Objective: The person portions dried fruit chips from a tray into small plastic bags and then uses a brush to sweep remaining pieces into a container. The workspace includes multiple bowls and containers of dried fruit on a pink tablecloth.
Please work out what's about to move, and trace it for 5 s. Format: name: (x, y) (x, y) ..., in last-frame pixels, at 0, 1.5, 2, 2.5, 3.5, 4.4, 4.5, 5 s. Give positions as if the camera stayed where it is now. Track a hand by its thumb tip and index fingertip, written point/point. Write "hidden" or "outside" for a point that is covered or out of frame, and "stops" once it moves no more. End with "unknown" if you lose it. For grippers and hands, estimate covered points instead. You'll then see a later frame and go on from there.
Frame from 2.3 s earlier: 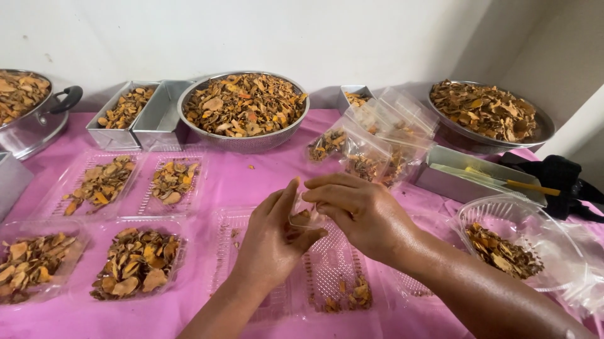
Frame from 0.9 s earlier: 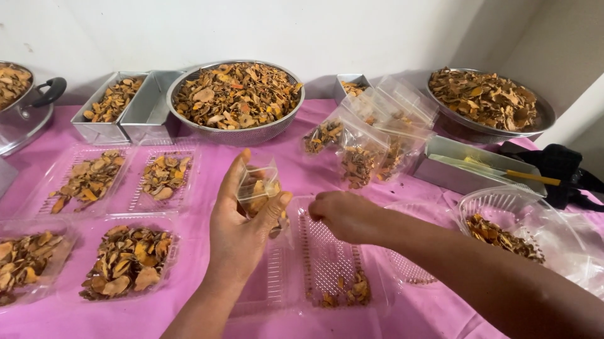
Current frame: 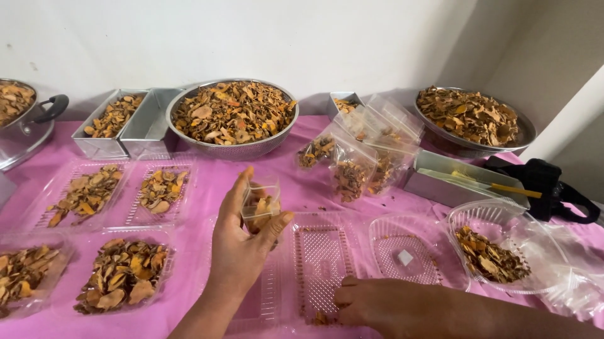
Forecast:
small clear zip bag of fruit chips: (261, 207) (283, 219) (260, 208) (263, 209) (267, 211) (274, 215) (275, 218) (280, 225)
left hand: (285, 216)/(246, 169) (313, 236)/(276, 181) (283, 212)/(249, 171) (287, 214)/(251, 170) (293, 220)/(255, 172) (297, 228)/(259, 174) (301, 233)/(264, 177) (310, 237)/(274, 180)
right hand: outside/(349, 338) (307, 190)/(295, 188) (315, 318)/(297, 324) (347, 303)/(345, 309) (341, 315)/(335, 331) (341, 261)/(330, 270) (331, 220)/(322, 226) (301, 193)/(267, 197)

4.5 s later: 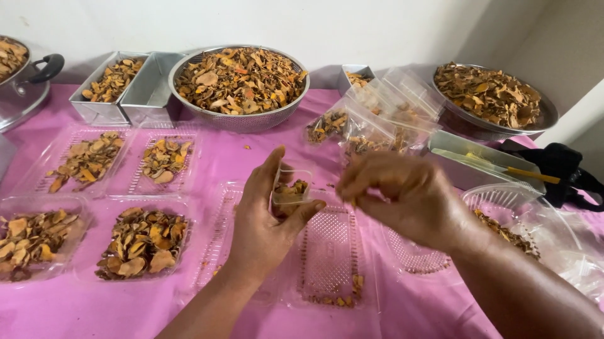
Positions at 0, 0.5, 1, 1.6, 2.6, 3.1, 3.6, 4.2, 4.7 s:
small clear zip bag of fruit chips: (291, 193) (296, 200) (293, 193) (291, 191) (291, 195) (300, 210) (297, 199) (290, 194) (295, 199)
left hand: (318, 209)/(281, 149) (329, 214)/(291, 153) (318, 207)/(279, 148) (317, 206)/(277, 147) (316, 210)/(277, 151) (330, 222)/(293, 162) (327, 217)/(290, 158) (316, 212)/(278, 154) (326, 220)/(285, 157)
right hand: (352, 198)/(344, 202) (322, 167)/(286, 169) (368, 284)/(362, 294) (355, 284)/(370, 307) (358, 283)/(369, 293) (304, 187)/(292, 180) (351, 182)/(341, 171) (375, 317)/(349, 326) (345, 229)/(341, 229)

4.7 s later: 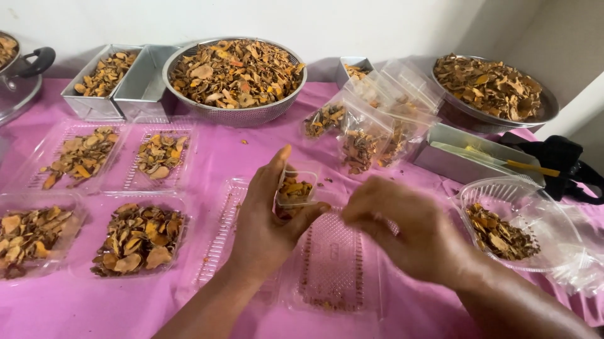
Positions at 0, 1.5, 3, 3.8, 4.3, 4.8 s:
small clear zip bag of fruit chips: (295, 191) (307, 218) (322, 179) (325, 194) (318, 189) (316, 191)
left hand: (328, 212)/(286, 149) (299, 198)/(302, 190) (297, 161)/(301, 162) (307, 172)/(310, 164) (302, 169)/(305, 162) (307, 176)/(308, 169)
right hand: (347, 221)/(343, 221) (321, 223)/(297, 230) (335, 159)/(328, 154) (331, 162)/(327, 161) (327, 165)/(332, 165) (325, 164)/(323, 172)

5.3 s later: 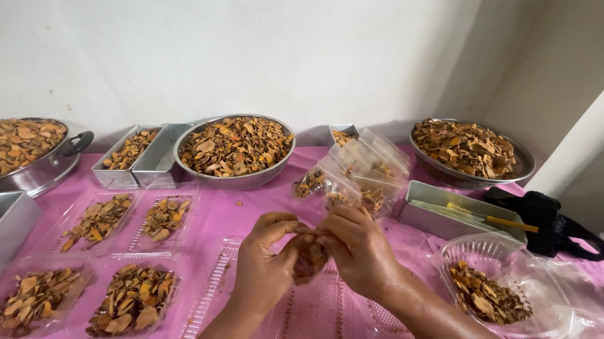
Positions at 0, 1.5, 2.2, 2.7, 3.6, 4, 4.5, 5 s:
small clear zip bag of fruit chips: (309, 257) (315, 251) (316, 247) (317, 250) (323, 228) (329, 226) (356, 190) (315, 201)
left hand: (305, 241)/(308, 229) (305, 230)/(304, 227) (302, 230)/(301, 229) (309, 234)/(305, 232) (306, 230)/(305, 217) (314, 245)/(307, 238) (275, 216)/(280, 199) (292, 241)/(312, 229)
right hand: (321, 233)/(321, 235) (337, 219)/(337, 226) (340, 220)/(339, 221) (332, 228)/(333, 229) (351, 207)/(348, 210) (356, 202)/(356, 202) (385, 172)/(383, 167) (316, 197)/(317, 195)

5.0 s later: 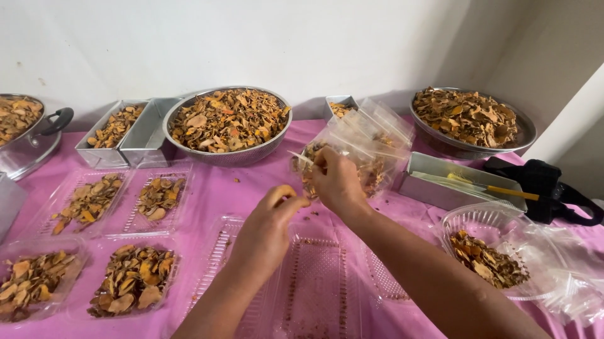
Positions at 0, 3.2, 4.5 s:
rectangular clear plastic clamshell tray: (277, 280) (198, 315) (229, 280)
left hand: (287, 219)/(307, 206) outside outside/(236, 337)
right hand: (311, 172)/(311, 171) (434, 302)/(427, 291) (429, 289)/(430, 250)

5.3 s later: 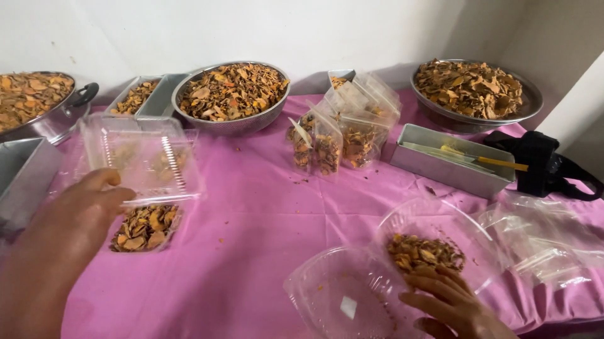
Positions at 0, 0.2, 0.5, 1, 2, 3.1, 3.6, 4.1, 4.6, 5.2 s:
rectangular clear plastic clamshell tray: (94, 169) (94, 181) (111, 187) (109, 201) hidden hidden hidden hidden hidden hidden
round clear clamshell container with chips: (389, 268) (363, 274) (361, 263) (366, 259) (367, 258) (362, 246) (345, 252) (356, 257) (301, 254) (303, 254)
left hand: (116, 220)/(131, 197) (103, 232)/(127, 208) (87, 241)/(137, 216) (245, 260)/(275, 232) (337, 295)/(334, 293) (248, 334)/(263, 304) (302, 335)/(311, 273) (317, 303)/(338, 275) (286, 290)/(300, 273) (312, 264)/(325, 265)
right hand: (417, 325)/(401, 297) (400, 337)/(380, 310) outside/(363, 294) (410, 281)/(379, 285) outside/(427, 311) (320, 314)/(322, 321) (431, 311)/(416, 323) (474, 326)/(464, 285) (381, 225)/(371, 214) (389, 248)/(384, 227)

